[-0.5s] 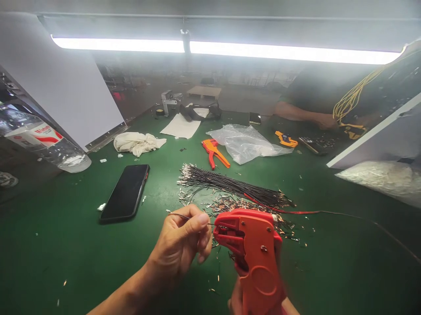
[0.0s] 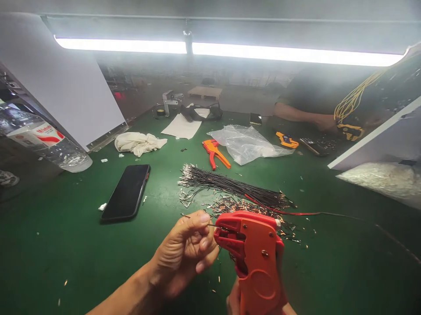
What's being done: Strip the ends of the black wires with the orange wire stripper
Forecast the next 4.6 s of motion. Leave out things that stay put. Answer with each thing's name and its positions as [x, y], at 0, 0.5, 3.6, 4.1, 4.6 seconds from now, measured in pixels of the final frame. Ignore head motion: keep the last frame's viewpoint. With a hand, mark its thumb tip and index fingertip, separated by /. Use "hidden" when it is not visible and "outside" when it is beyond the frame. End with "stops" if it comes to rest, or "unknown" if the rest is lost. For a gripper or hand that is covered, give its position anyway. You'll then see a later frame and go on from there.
black wire with metal terminal: [199, 222] [198, 223] [182, 226] [185, 231] [187, 229]
left hand: [211, 215]/[202, 234] [211, 219]/[200, 238] [206, 219]/[200, 242] [207, 227]/[200, 252] [211, 226]/[204, 251]
right hand: [228, 254]/[214, 256] [219, 266]/[206, 262] unknown

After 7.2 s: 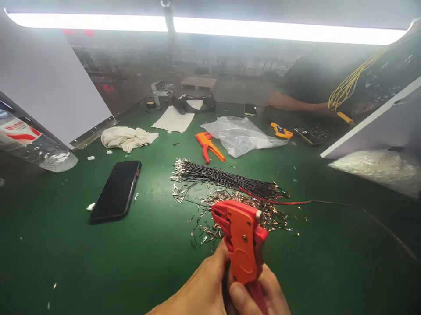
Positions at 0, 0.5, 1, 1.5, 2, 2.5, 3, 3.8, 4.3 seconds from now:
orange and red wire stripper: hidden hidden [259, 249] [281, 222] [265, 230] [261, 231] [262, 221] [266, 217] [249, 225]
black wire with metal terminal: hidden hidden [177, 207] [194, 223] [202, 223] [184, 208] [195, 222] [191, 220] [178, 223]
left hand: outside/[260, 250] [221, 257]/[225, 215] [195, 205]/[206, 214] [212, 225]/[219, 238] [220, 226]/[219, 248] [205, 216]/[206, 236] [213, 220]/[219, 234] [200, 214]/[208, 231] [191, 219]/[195, 240]

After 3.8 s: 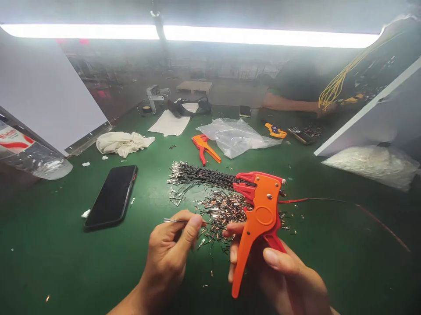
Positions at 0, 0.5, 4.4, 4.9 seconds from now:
orange and red wire stripper: [262, 215] [246, 225] hidden [281, 224]
black wire with metal terminal: [187, 221] [174, 225] [186, 295] [192, 274]
left hand: [197, 215]/[205, 232] [187, 221]/[192, 242] [196, 255]/[195, 287] [200, 256]/[210, 281]
right hand: [265, 252]/[235, 229] [249, 273]/[225, 233] unknown

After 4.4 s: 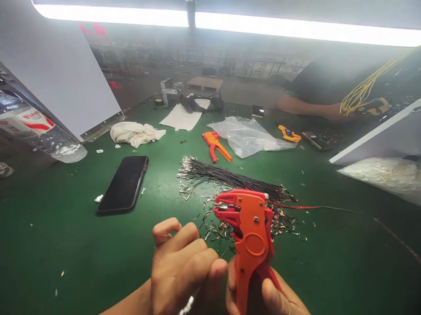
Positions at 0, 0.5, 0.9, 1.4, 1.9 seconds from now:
orange and red wire stripper: hidden [304, 228] [297, 232] [285, 224] [267, 240]
black wire with metal terminal: [201, 287] [205, 267] [212, 246] [189, 206] [190, 199]
left hand: [212, 250]/[209, 281] [213, 251]/[223, 277] [218, 240]/[225, 254] [197, 198]/[195, 216] [196, 188]/[189, 206]

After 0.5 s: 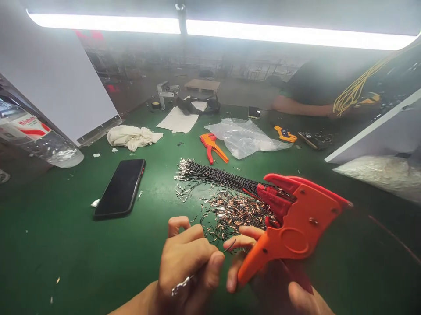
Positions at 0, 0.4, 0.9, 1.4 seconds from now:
orange and red wire stripper: [296, 227] [289, 231] [278, 224] [261, 241]
black wire with metal terminal: [201, 270] [207, 247] [184, 208] [185, 202]
left hand: [209, 253]/[219, 279] [213, 242]/[220, 255] [191, 200]/[191, 219] [190, 191]/[185, 208]
right hand: [304, 288]/[244, 236] [292, 287]/[232, 242] [293, 268]/[243, 240] [285, 307]/[228, 271]

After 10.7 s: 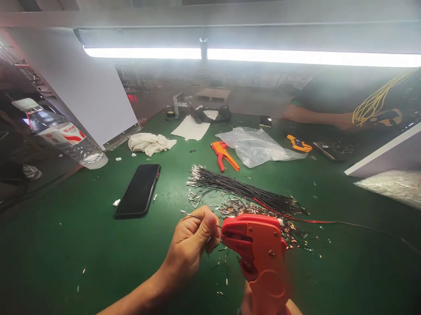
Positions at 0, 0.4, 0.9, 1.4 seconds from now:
orange and red wire stripper: [264, 261] [265, 259] [261, 256] [280, 236]
black wire with metal terminal: [203, 220] [202, 220] [200, 219] [191, 213]
left hand: [213, 214]/[213, 240] [214, 214]/[214, 239] [210, 210]/[211, 236] [206, 205]/[208, 219]
right hand: [235, 267]/[229, 259] [245, 240]/[233, 244] [276, 251]/[235, 248] [268, 259]/[265, 244]

